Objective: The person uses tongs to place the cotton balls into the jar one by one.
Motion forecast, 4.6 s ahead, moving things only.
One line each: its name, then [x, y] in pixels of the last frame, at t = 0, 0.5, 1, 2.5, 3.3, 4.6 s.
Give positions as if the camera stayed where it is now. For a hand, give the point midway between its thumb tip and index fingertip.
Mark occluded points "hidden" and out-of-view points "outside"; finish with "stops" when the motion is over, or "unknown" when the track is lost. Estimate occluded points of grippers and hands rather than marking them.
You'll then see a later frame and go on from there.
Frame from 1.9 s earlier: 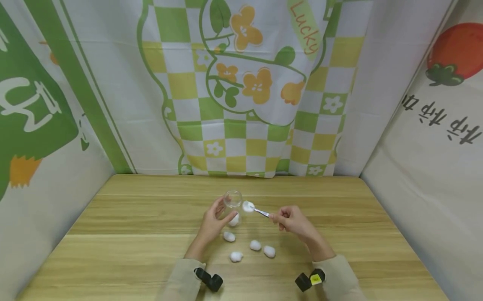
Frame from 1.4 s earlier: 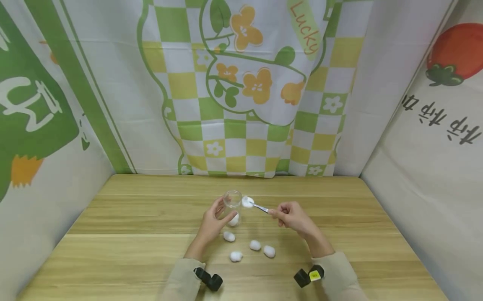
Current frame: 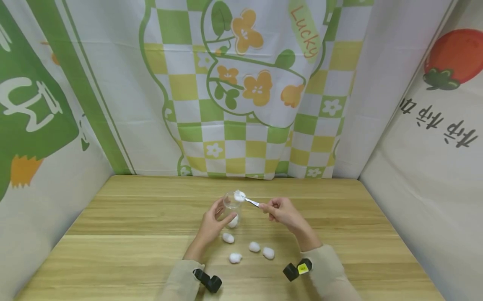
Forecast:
metal tweezers: [252, 202] [249, 202] [248, 203] [250, 205] [251, 216] [245, 232]
white cotton ball: [239, 196] [237, 196] [235, 197] [232, 214] stops
right hand: [256, 209] [253, 208] [250, 208] [253, 212] [254, 221] [250, 235]

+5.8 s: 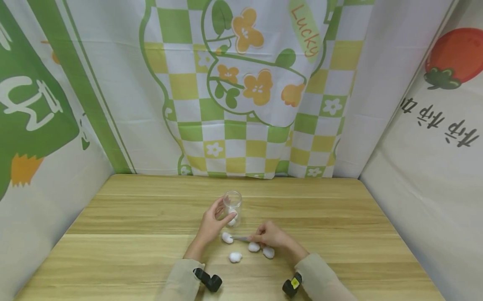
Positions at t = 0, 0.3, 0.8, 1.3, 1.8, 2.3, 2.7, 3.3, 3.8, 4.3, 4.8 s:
metal tweezers: [241, 239] [240, 239] [241, 238] [242, 239] [236, 239] [234, 239] [239, 239] [245, 236] [251, 234] [256, 229] [257, 222]
white cotton ball: [227, 237] [226, 237] [227, 235] [224, 237] [222, 237] [221, 237] [226, 234] [233, 232] [238, 229] [241, 224] [243, 215]
right hand: [246, 239] [246, 240] [247, 238] [246, 239] [240, 239] [239, 239] [243, 239] [250, 237] [257, 237] [262, 232] [264, 227]

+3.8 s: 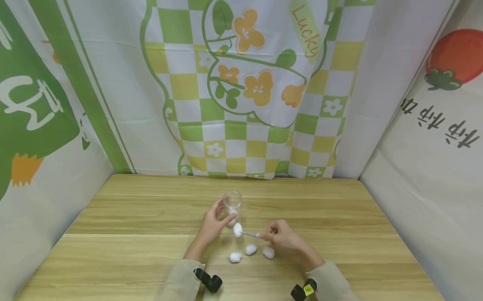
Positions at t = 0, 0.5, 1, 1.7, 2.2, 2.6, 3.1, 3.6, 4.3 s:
metal tweezers: [251, 234] [256, 229] [257, 222] [256, 216] [254, 210] [252, 208] [251, 207] [252, 208] [253, 215]
white cotton ball: [238, 229] [241, 224] [243, 216] [241, 209] [240, 203] [238, 201] [236, 215] stops
right hand: [257, 237] [262, 232] [264, 227] [263, 221] [261, 215] [258, 214] [256, 214] [257, 214] [260, 221]

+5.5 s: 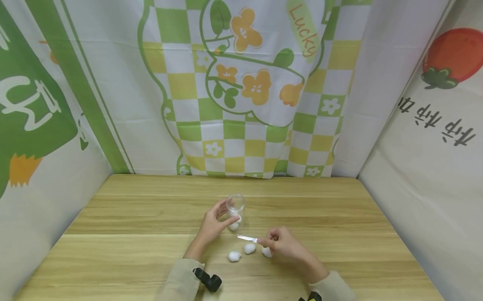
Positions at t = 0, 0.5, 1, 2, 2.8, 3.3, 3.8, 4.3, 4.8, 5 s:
metal tweezers: [248, 239] [247, 249] [247, 256] [246, 257] [247, 252] [249, 245] [252, 236] [253, 230] [254, 221] [253, 219]
white cotton ball: [235, 256] [235, 256] [235, 256] [232, 256] [233, 249] [235, 240] [238, 231] [238, 225] [239, 216] [239, 213]
right hand: [256, 243] [254, 251] [255, 257] [251, 258] [252, 254] [254, 247] [258, 240] [259, 235] [259, 228] [259, 226]

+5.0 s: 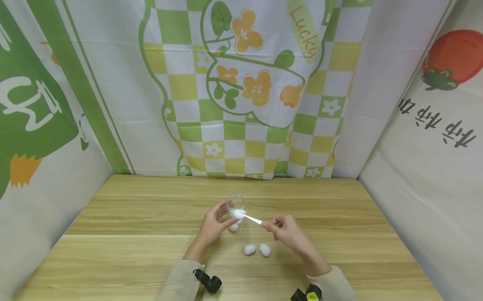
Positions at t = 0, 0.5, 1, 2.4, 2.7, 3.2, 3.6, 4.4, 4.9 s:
metal tweezers: [254, 220] [252, 214] [252, 210] [250, 208] [250, 208] [251, 210] [252, 212] [254, 220] [254, 224]
white cotton ball: [239, 214] [238, 207] [238, 204] [235, 213] stops
right hand: [259, 226] [258, 221] [257, 218] [254, 216] [254, 216] [256, 218] [257, 220] [259, 227] [259, 230]

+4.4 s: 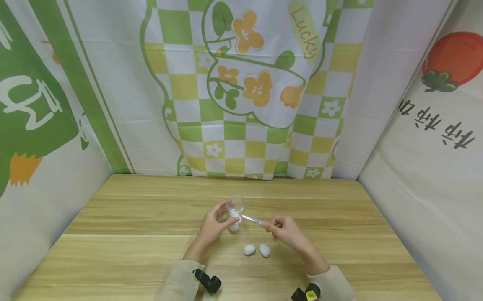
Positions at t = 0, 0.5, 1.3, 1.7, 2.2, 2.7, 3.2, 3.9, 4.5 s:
metal tweezers: [254, 220] [254, 224] [254, 233] [254, 238] [255, 246] [256, 251] [258, 255] [260, 251] [261, 247]
right hand: [259, 227] [259, 230] [260, 238] [261, 243] [260, 249] [262, 254] [264, 258] [264, 255] [264, 250]

